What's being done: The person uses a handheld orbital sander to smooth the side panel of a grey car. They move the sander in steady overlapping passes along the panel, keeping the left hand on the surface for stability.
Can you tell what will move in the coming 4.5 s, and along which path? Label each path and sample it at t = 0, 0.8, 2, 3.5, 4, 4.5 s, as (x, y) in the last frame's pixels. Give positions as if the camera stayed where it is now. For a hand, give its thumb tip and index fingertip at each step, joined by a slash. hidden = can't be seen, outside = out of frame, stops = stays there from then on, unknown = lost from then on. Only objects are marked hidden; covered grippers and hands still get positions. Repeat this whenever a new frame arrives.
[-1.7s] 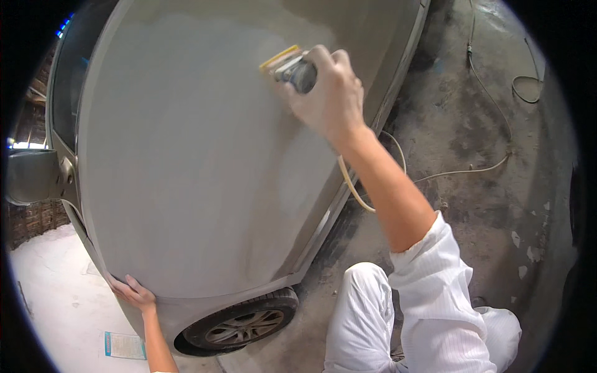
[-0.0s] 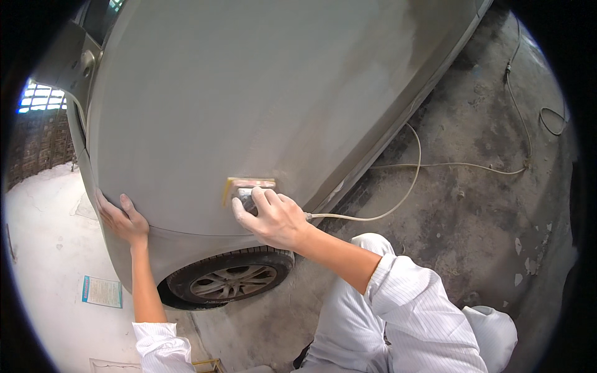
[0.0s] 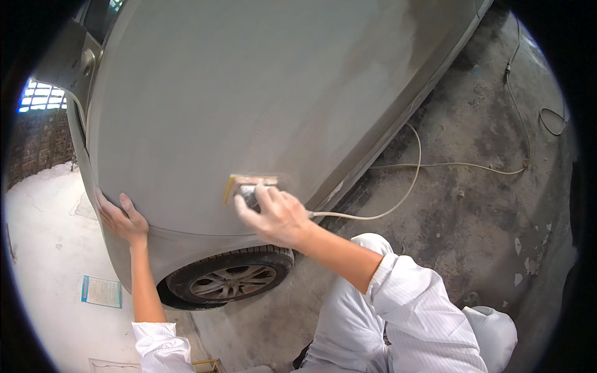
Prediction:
orbital sander with yellow pad: (251, 191) (227, 199) (205, 194) (397, 20) (318, 57) outside
left hand: (122, 194)/(97, 188) (126, 190)/(96, 188) (124, 202)/(100, 194) (116, 201)/(99, 201) stops
right hand: (255, 204)/(240, 189) (237, 216)/(213, 203) (215, 214)/(190, 199) (389, 31)/(402, 5) (329, 82)/(319, 38) outside

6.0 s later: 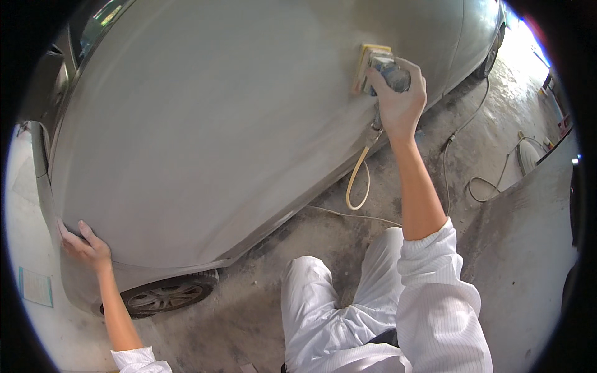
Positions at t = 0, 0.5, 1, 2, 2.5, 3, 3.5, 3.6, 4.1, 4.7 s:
orbital sander with yellow pad: (383, 74) (313, 106) (232, 107) (158, 177) (335, 33) (109, 199) (208, 82) (276, 42) (117, 135) (120, 67)
left hand: (79, 222)/(58, 218) (79, 222)/(58, 218) (79, 222)/(58, 218) (81, 222)/(60, 218) (84, 217)/(60, 215) (80, 215)/(59, 209) (89, 223)/(62, 219) (92, 222)/(62, 218) (97, 221)/(67, 215) (92, 229)/(67, 221)
right hand: (361, 73)/(389, 60) (304, 122)/(322, 91) (237, 132)/(237, 96) (165, 200)/(149, 182) (302, 40)/(332, 8) (122, 226)/(102, 210) (212, 106)/(213, 62) (262, 60)/(284, 20) (127, 153)/(116, 117) (129, 86)/(130, 41)

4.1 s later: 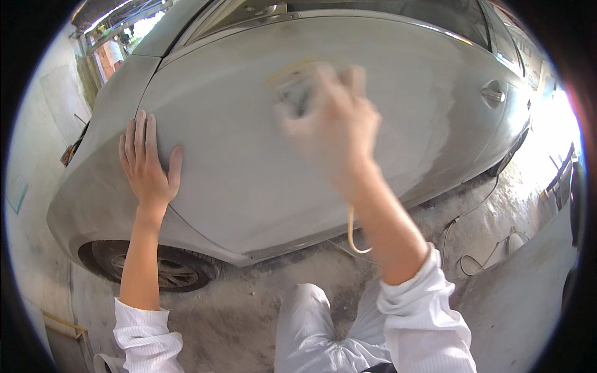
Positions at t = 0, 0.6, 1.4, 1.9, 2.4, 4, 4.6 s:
orbital sander with yellow pad: (297, 91) (334, 52) (299, 60) (208, 96) (182, 98) (215, 232) (237, 130)
left hand: (176, 146)/(149, 115) (166, 150)/(143, 120) (172, 147)/(143, 122) (134, 129)/(106, 114) (129, 87)/(112, 100) (97, 112)/(91, 122) (95, 112)/(96, 125)
right hand: (293, 110)/(309, 79) (334, 71)/(351, 44) (295, 73)/(316, 47) (212, 116)/(221, 83) (180, 115)/(191, 80) (217, 241)/(210, 221) (223, 138)/(244, 106)

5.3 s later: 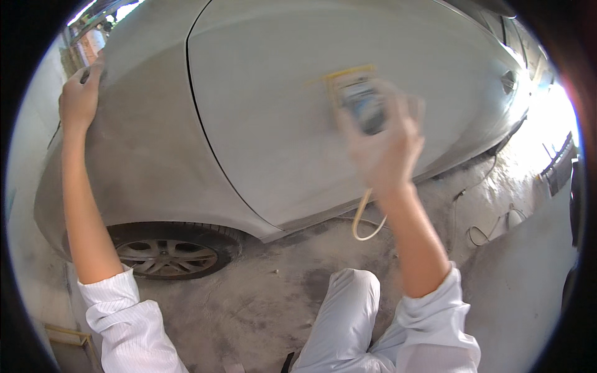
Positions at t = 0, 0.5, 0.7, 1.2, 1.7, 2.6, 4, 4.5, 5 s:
orbital sander with yellow pad: (359, 100) (364, 67) (237, 91) (440, 59) (394, 31) (453, 56) (434, 129) (386, 172) (310, 209)
left hand: (100, 61)/(91, 69) (98, 63)/(87, 77) (87, 77)/(81, 84) (80, 82)/(75, 94) (97, 68)/(85, 88) (97, 72)/(90, 81) (79, 69)/(77, 77) (67, 62)/(68, 63) (366, 84)/(395, 53)
right hand: (346, 116)/(371, 85) (349, 80)/(376, 51) (223, 128)/(211, 94) (439, 67)/(453, 53) (383, 38)/(407, 20) (446, 45)/(465, 50) (426, 123)/(445, 121) (376, 171)/(399, 168) (300, 214)/(328, 203)

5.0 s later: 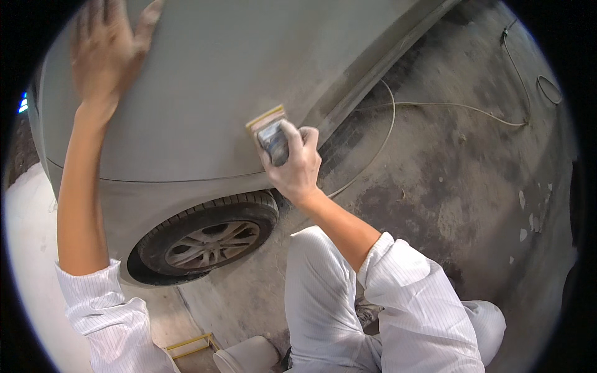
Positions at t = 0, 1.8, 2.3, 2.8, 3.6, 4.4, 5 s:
orbital sander with yellow pad: (271, 136) (278, 178) (293, 158) (315, 130) (357, 76) (408, 20) (389, 35)
right hand: (268, 148)/(284, 117) (267, 180)/(291, 172) (283, 159)/(306, 152) (304, 129)/(327, 127) (351, 70)/(368, 78) (407, 12)/(416, 24) (386, 28)/(398, 38)

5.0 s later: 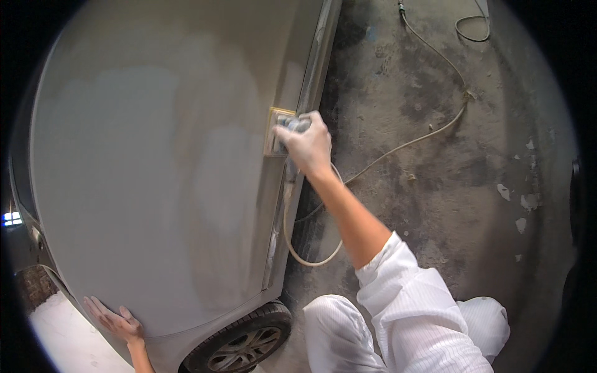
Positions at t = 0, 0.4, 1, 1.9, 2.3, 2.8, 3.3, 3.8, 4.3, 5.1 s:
orbital sander with yellow pad: (285, 131) (264, 235) (284, 137) (266, 227) (267, 225) (289, 117) (268, 238) (279, 123) (263, 234) (277, 96)
right hand: (276, 130)/(297, 124) (254, 243)/(275, 223) (275, 135)/(296, 128) (258, 238)/(277, 214) (259, 233)/(278, 211) (276, 113)/(298, 103) (260, 245)/(277, 221) (273, 135)/(288, 110) (277, 247)/(260, 230) (270, 109)/(285, 85)

